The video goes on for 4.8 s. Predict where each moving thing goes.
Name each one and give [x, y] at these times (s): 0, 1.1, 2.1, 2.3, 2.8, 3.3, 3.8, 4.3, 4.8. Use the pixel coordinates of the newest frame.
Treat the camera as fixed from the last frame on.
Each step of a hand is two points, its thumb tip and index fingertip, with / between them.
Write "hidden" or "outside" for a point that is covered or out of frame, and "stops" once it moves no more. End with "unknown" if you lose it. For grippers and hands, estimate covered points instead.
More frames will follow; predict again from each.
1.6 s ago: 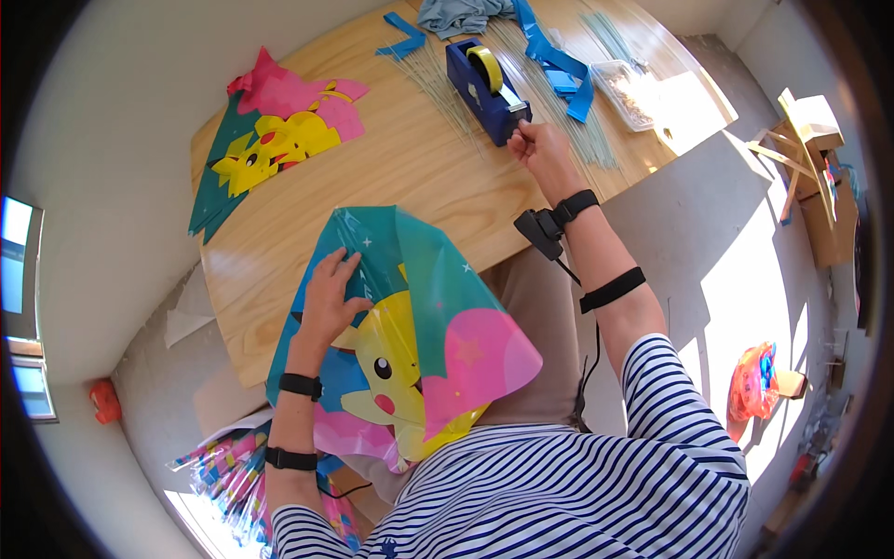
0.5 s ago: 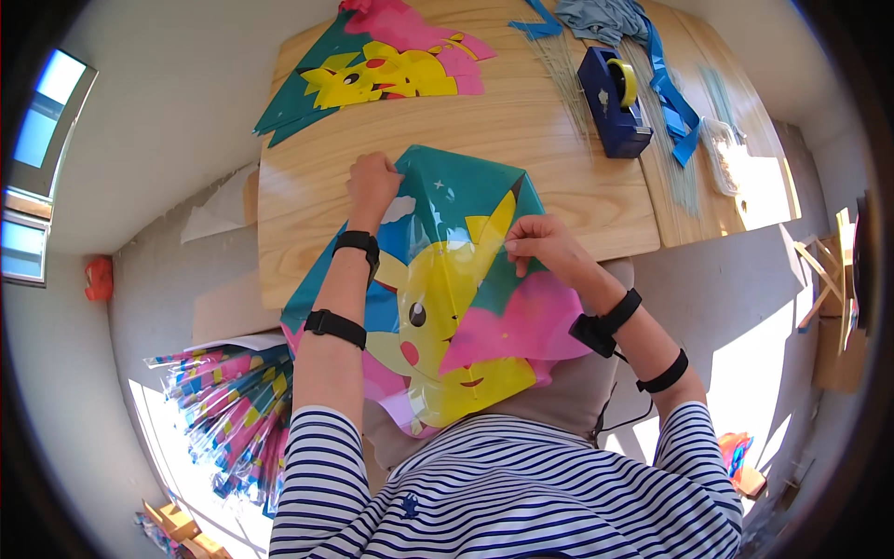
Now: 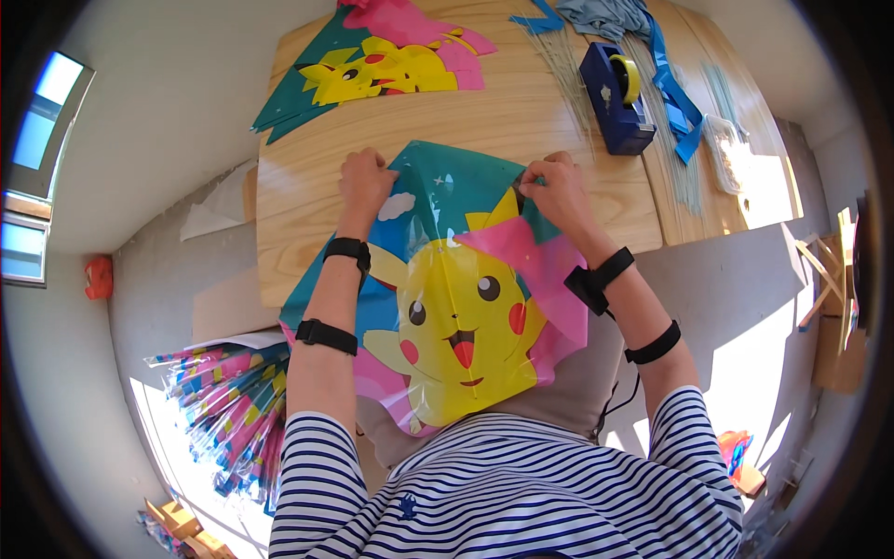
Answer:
Pikachu-print plastic kite: [447, 273] [481, 295] [527, 405] [530, 406] [534, 406] [531, 415] [536, 416] [536, 422] [539, 427]
piece of clear tape: hidden [723, 150] [682, 135] [675, 126] [670, 123] [666, 117] [674, 117] [665, 120] [659, 108]
left hand: [391, 174]/[378, 167] [440, 64]/[442, 51] [644, 190]/[649, 150] [651, 190]/[653, 153] [658, 191]/[653, 147] [665, 163]/[648, 164] [653, 173]/[652, 167] [629, 158]/[614, 162] [628, 162]/[613, 166]
right hand: [533, 187]/[531, 182] [751, 178]/[752, 190] [733, 79]/[704, 98] [725, 79]/[694, 93] [709, 71]/[694, 96] [711, 71]/[689, 79] [703, 86]/[696, 57] [759, 52]/outside [683, 156]/[683, 108]

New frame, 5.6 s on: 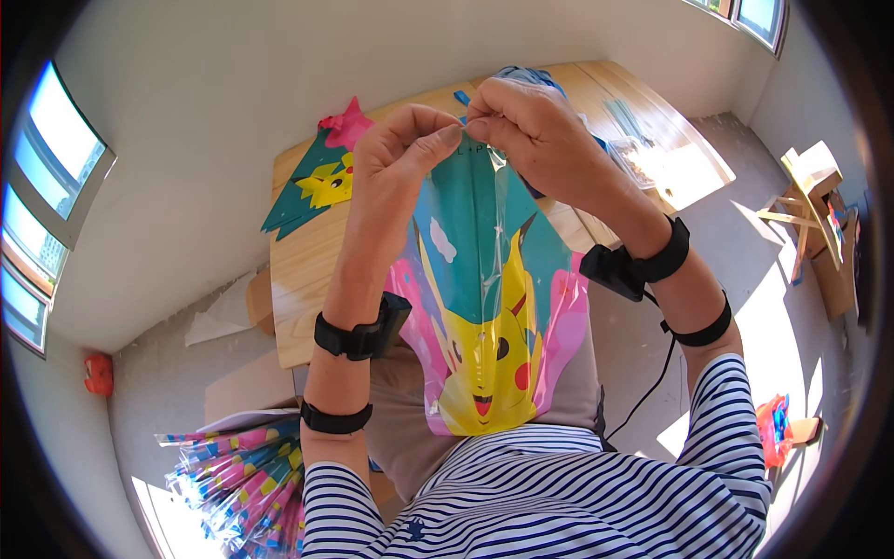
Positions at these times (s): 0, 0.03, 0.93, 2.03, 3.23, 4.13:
Pikachu-print plastic kite: [485, 305] [484, 305] [483, 303] [505, 254] [419, 221] [415, 245]
left hand: [454, 131]/[457, 127] [453, 130]/[457, 128] [444, 136]/[449, 146] [428, 213]/[407, 174] [376, 256]/[375, 255] [399, 293]/[389, 277]
right hand: [479, 119]/[481, 124] [479, 119]/[481, 124] [461, 130]/[465, 139] [567, 114]/[564, 121] [483, 202]/[487, 194] [494, 259]/[496, 231]

